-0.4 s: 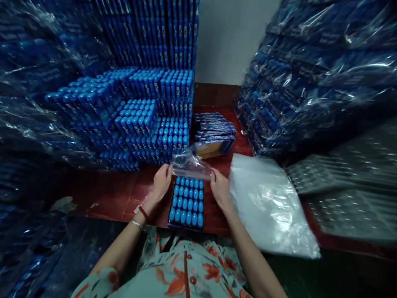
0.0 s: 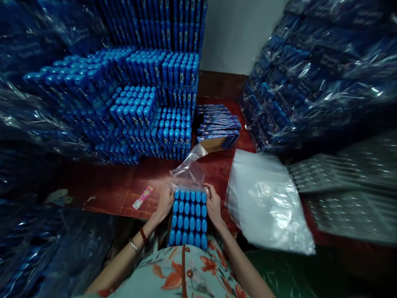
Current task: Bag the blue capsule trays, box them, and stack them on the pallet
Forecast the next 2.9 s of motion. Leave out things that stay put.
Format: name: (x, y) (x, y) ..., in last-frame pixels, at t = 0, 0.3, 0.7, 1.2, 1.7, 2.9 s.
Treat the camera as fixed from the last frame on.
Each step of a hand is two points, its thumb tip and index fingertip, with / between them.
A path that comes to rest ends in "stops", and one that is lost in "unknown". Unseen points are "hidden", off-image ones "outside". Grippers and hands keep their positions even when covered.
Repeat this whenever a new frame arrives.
box of blue capsules: (189, 219) (189, 219) (189, 219) (189, 219) (189, 219) (175, 181)
clear plastic bag: (190, 171) (190, 174) (190, 178) (193, 180) (190, 207) (181, 172)
left hand: (173, 186)/(175, 189) (172, 183)/(173, 188) (173, 196)/(172, 197) (172, 192)/(171, 195) (161, 246)/(161, 253) (158, 162)/(160, 157)
right hand: (206, 188)/(202, 183) (207, 185)/(205, 179) (210, 197)/(207, 191) (210, 198)/(212, 199) (213, 255)/(211, 255) (208, 152)/(215, 153)

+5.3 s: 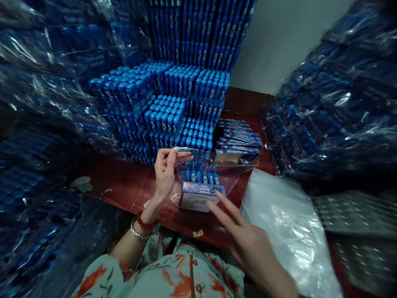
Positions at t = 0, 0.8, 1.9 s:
box of blue capsules: (200, 191) (202, 190) (186, 200)
clear plastic bag: (203, 178) (205, 190) (186, 201)
left hand: (174, 150)/(176, 154) (183, 220)/(196, 226) (157, 175)/(172, 184)
right hand: (225, 216)/(212, 199) (233, 191)/(230, 195) (202, 187)/(197, 189)

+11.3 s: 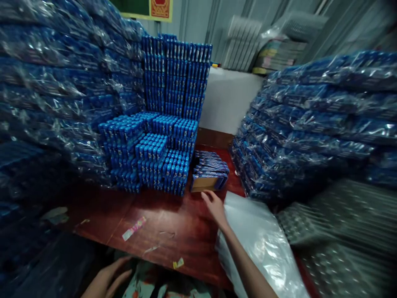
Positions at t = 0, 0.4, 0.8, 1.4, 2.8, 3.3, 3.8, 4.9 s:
blue cardboard display box: (207, 184) (208, 184) (194, 228) (189, 221) (190, 248) (190, 247) (193, 247) (187, 247)
tray of blue capsules: (176, 164) (176, 164) (176, 164) (174, 166) (191, 228) (191, 224) (192, 225) (188, 225)
clear plastic bag: (261, 244) (261, 244) (261, 244) (261, 244) (261, 244) (261, 244) (258, 235) (203, 187)
left hand: (136, 264)/(141, 254) (162, 208)/(164, 198) (172, 182)/(161, 172) (179, 179)/(157, 167) (189, 211)/(191, 198) (190, 242)/(189, 218) (199, 244)/(192, 206) (192, 185)/(189, 183)
right hand: (203, 192)/(204, 192) (204, 184)/(202, 184) (189, 248)/(180, 244) (183, 152)/(185, 152) (188, 206)/(188, 197) (237, 261)/(239, 256) (236, 202)/(236, 212) (199, 187)/(206, 189)

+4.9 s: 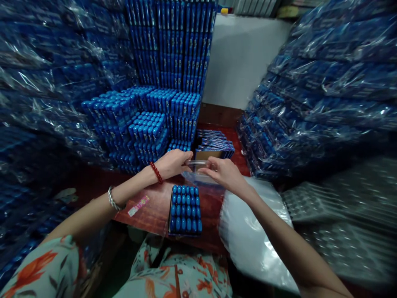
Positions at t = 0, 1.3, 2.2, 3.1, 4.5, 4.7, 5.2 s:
blue cardboard display box: (185, 230) (185, 230) (185, 230) (185, 230) (174, 195) (169, 196) (168, 195)
tray of blue capsules: (185, 210) (185, 210) (185, 210) (185, 210) (173, 180) (168, 181) (167, 180)
clear plastic bag: (198, 172) (179, 171) (181, 182) (180, 222) (172, 177) (162, 179) (161, 181)
left hand: (190, 168)/(187, 165) (170, 187)/(172, 191) (166, 202)/(165, 197) (153, 264)/(157, 264) (159, 159)/(162, 158) (161, 156)/(166, 154) (164, 158)/(170, 158)
right hand: (198, 169)/(207, 171) (197, 187)/(196, 190) (201, 205)/(200, 202) unknown

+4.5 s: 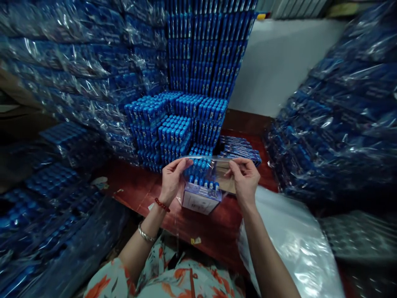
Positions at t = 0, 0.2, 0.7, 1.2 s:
blue cardboard display box: (201, 198) (198, 197) (197, 196) (196, 190)
tray of blue capsules: (203, 183) (200, 183) (199, 182) (197, 177)
right hand: (233, 161)/(234, 161) (215, 160)/(213, 151) (210, 145)/(208, 145) (222, 210)/(216, 194)

